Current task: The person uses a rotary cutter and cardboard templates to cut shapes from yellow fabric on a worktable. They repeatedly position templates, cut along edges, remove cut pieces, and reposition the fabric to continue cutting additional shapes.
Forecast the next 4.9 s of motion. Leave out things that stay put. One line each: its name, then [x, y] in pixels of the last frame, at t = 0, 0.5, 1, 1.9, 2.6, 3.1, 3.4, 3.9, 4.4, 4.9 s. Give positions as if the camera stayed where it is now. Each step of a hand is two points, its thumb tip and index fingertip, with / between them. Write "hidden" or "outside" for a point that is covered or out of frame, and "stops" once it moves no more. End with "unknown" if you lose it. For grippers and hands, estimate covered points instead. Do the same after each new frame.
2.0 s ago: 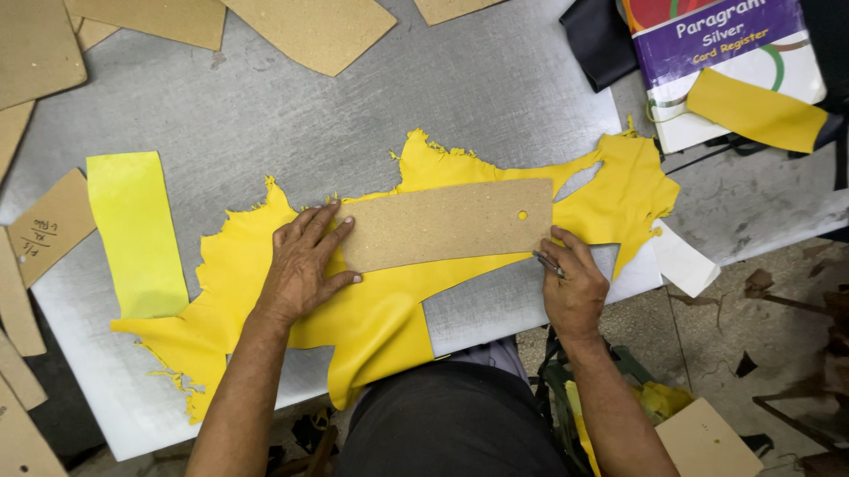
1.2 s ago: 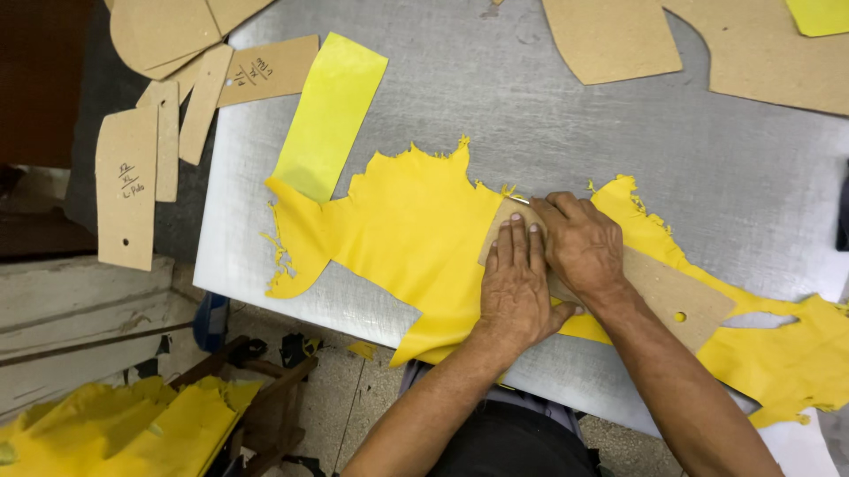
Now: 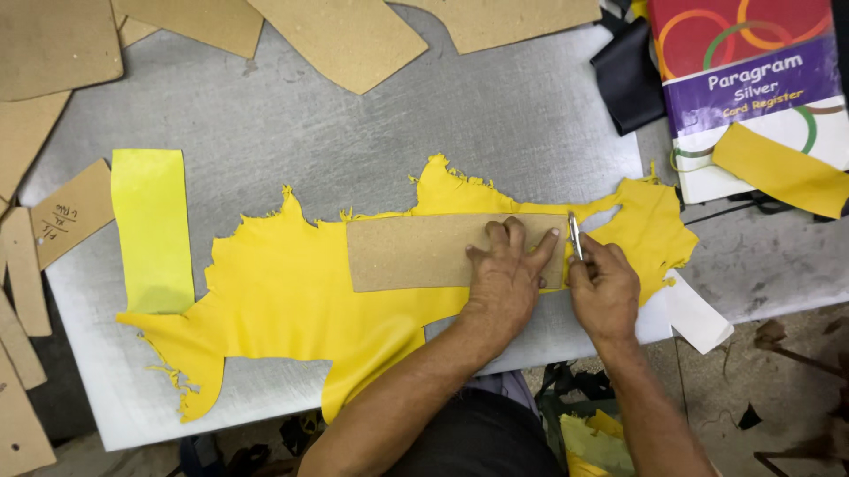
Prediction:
wide cardboard template with hole: [456, 252] [460, 253] [473, 252] [492, 255] [479, 254] [464, 251] [437, 250] outside hidden hidden
slim metal cutter: [576, 238] [568, 332] [402, 289] [388, 319] [430, 291] [579, 295] [526, 275] outside [639, 360] [467, 252]
yellow fabric rectangle: hidden hidden hidden hidden hidden hidden hidden [401, 200] [382, 248] [373, 263]
left hand: [540, 284]/[551, 233] [539, 274]/[557, 230] [416, 230]/[427, 224] [435, 238]/[455, 236] [406, 243]/[452, 236] [381, 249]/[436, 231] [360, 261]/[348, 200] [347, 211]/[323, 195] [288, 263]/[290, 251] [213, 278]/[184, 261]
right hand: [574, 262]/[582, 237] [564, 339]/[574, 317] [401, 309]/[406, 284] [386, 338]/[390, 314] [469, 311]/[445, 284] [595, 315]/[595, 288] [526, 280]/[526, 277] outside [618, 339]/[623, 337] [460, 255]/[458, 241]

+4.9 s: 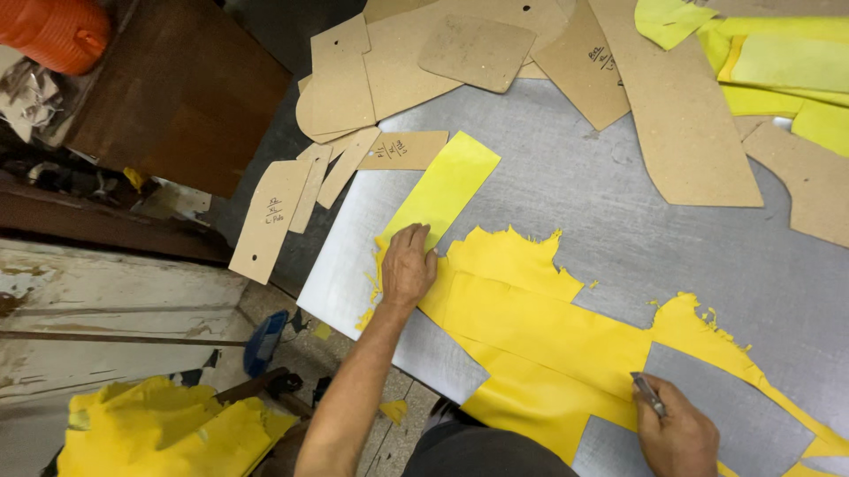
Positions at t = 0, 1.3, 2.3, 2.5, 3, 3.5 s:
slim metal cutter: [649, 394] [600, 382] outside outside outside outside
lime-yellow fabric rectangle: [442, 189] [527, 340] [802, 78] [802, 78] hidden hidden
yellow fabric rectangle: [537, 331] [540, 341] [781, 104] [781, 104] hidden hidden
left hand: [433, 254]/[427, 230] [523, 344]/[543, 300] [620, 135]/[618, 117] [587, 253]/[591, 243] [661, 320]/[641, 313] [741, 261]/[720, 251]
right hand: [639, 390]/[644, 377] [622, 387]/[631, 379] outside outside outside outside

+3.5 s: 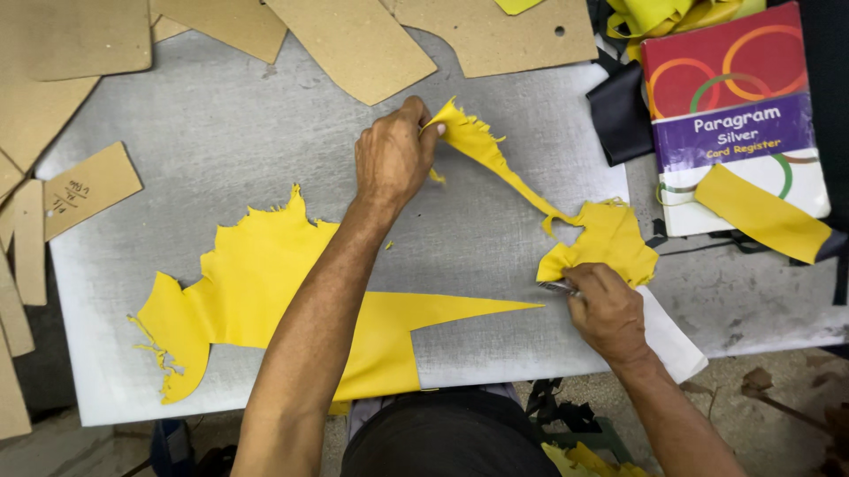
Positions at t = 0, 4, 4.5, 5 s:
slim metal cutter: [562, 288] hidden [546, 209] [543, 217]
yellow fabric scrap with thin tail: [604, 248] [455, 236] stops
narrow cardboard strip with writing: [13, 311] [34, 281] [161, 275] [306, 268]
left hand: [438, 125]/[420, 124] [77, 300]/[33, 292] [134, 256]/[124, 243] [285, 299]/[300, 268]

